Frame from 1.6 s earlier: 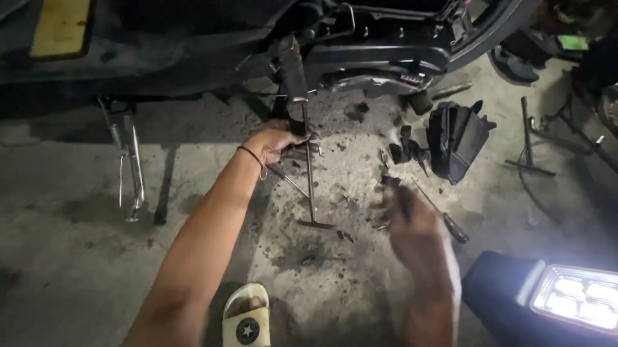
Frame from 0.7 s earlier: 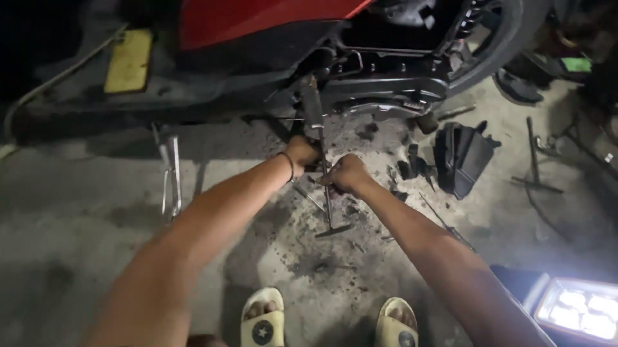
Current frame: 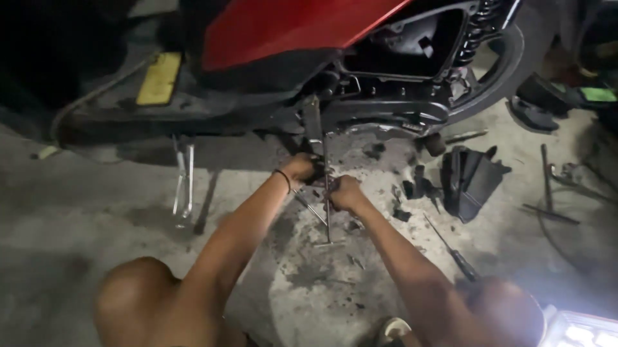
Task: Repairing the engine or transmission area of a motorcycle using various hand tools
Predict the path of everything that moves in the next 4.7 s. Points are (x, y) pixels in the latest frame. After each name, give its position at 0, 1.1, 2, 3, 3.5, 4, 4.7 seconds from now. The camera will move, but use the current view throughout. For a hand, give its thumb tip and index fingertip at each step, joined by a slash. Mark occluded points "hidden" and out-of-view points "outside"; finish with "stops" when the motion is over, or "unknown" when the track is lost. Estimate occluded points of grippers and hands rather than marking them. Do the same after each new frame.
long T-handle socket wrench: (327, 193) (326, 191) (332, 188) (330, 189) (376, 191) (407, 195) (397, 202)
left hand: (320, 176)/(322, 174) (335, 162)/(330, 158) (332, 139)/(332, 138) (326, 137)/(324, 131) (342, 155)/(336, 151) (356, 201)/(356, 196) (368, 261)/(368, 257)
right hand: (331, 195)/(334, 197) (311, 193)/(319, 189) (324, 179)/(325, 178) (320, 178)/(322, 178) (369, 198)/(375, 200) (407, 201)/(404, 192) (392, 205)/(391, 206)

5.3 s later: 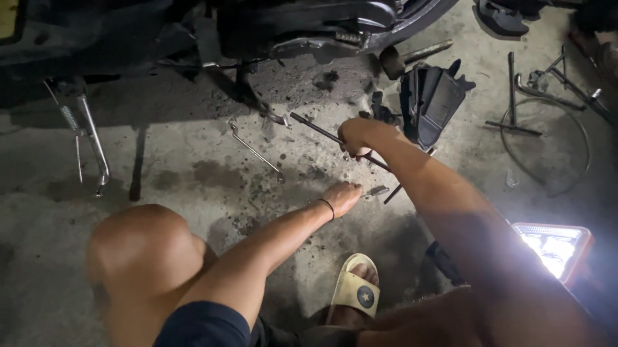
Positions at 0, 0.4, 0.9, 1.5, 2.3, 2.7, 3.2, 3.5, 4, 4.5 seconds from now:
long T-handle socket wrench: (352, 147) (367, 142) (354, 138) (355, 139) (332, 155) (338, 150) (328, 146) (316, 139) (311, 136) (302, 143)
small metal bolt: (360, 192) (317, 141) (293, 119) (292, 121) (297, 89) (303, 81) (290, 77) (284, 65) hidden hidden
left hand: (354, 196)/(355, 196) (327, 145)/(325, 141) (292, 119)/(293, 117) (303, 118)/(295, 112) (298, 86)/(297, 88) (248, 51)/(265, 55) (261, 61)/(262, 47) (249, 62)/(269, 58) (261, 69)/(266, 65) (295, 85)/(293, 69)
right hand: (350, 158)/(349, 150) (368, 147)/(372, 140) (357, 144)/(357, 139) (365, 147)/(357, 144) (331, 145)/(330, 147) (336, 154)/(334, 155) (326, 141)/(327, 144) (313, 139)/(315, 144) (306, 123)/(310, 127) (294, 122)/(292, 130)

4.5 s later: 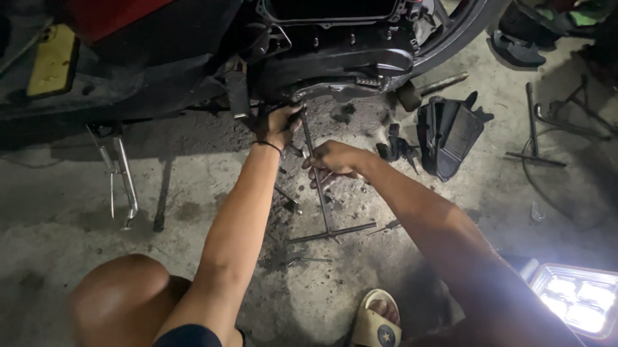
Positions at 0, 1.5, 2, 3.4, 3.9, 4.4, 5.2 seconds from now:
long T-handle socket wrench: (317, 176) (302, 167) (312, 170) (299, 170) (306, 168) (308, 168) (343, 173)
left hand: (310, 119)/(309, 104) (310, 95)/(305, 98) (311, 114)/(309, 98) (304, 132)/(305, 127) (311, 136)/(310, 128) (319, 134)/(309, 127) (289, 106)/(283, 108)
right hand: (309, 160)/(307, 166) (295, 159)/(295, 160) (301, 167)/(305, 164) (289, 161)/(302, 163) (296, 161)/(300, 161) (299, 165)/(305, 167) (333, 174)/(342, 171)

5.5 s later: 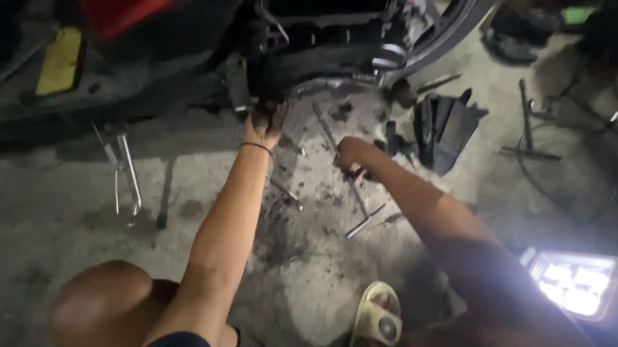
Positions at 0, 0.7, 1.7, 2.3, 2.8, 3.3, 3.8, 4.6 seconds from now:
long T-handle socket wrench: (343, 164) (370, 166) (360, 189) (363, 185) (362, 184) (353, 169) (358, 173) (344, 165)
small metal bolt: hidden hidden (302, 150) (306, 144) (313, 139) (322, 108) (326, 117) (327, 99)
left hand: (283, 106)/(284, 106) (297, 262)/(299, 240) (299, 150)/(301, 145) (307, 140)/(305, 138) (314, 136)/(310, 133) (317, 107)/(320, 107) (300, 96)/(304, 90) (322, 100)/(322, 98)
right hand: (336, 165)/(344, 163) (364, 173)/(369, 167) (353, 191)/(352, 187) (350, 193)/(358, 182) (357, 190)/(358, 182) (348, 181)/(354, 179) (351, 178)/(355, 177) (332, 170)/(339, 173)

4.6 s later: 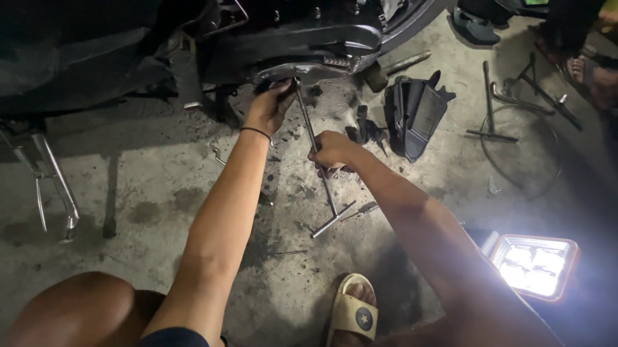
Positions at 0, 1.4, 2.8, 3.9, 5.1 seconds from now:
long T-handle socket wrench: (317, 153) (308, 155) (304, 155) (312, 151) (314, 150)
left hand: (289, 81)/(289, 78) (300, 75)/(288, 75) (295, 76)/(290, 76) (295, 74)/(291, 76) (298, 80)/(298, 75)
right hand: (305, 161)/(313, 164) (296, 150)/(298, 152) (291, 151)/(295, 156) (300, 150)/(304, 155) (301, 145)/(307, 149)

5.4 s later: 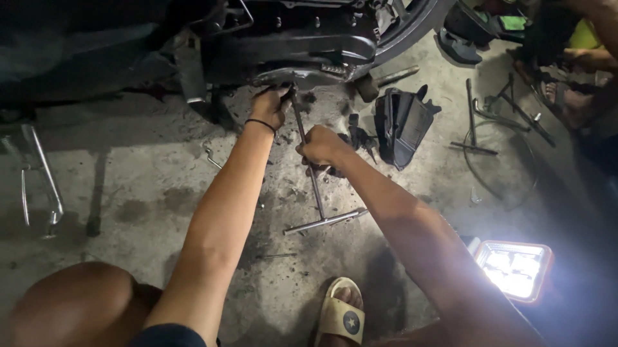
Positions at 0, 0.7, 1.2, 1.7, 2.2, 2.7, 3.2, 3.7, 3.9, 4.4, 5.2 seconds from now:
left hand: (293, 84)/(288, 83) (295, 84)/(286, 84) (295, 85)/(285, 84) (293, 87)/(293, 86) (292, 83)/(290, 85) (292, 84)/(289, 88) (295, 84)/(288, 83) (291, 95)/(288, 86) (290, 90)/(287, 87) (296, 108)/(300, 113) (299, 126)/(300, 120)
right hand: (299, 152)/(303, 158) (297, 151)/(301, 157) (306, 153)/(312, 157) (305, 150)/(310, 151) (304, 149)/(311, 150) (304, 153)/(309, 154) (301, 151)/(307, 155) (297, 151)/(301, 160) (292, 141)/(294, 151) (293, 137)/(295, 143) (283, 154)/(294, 150)

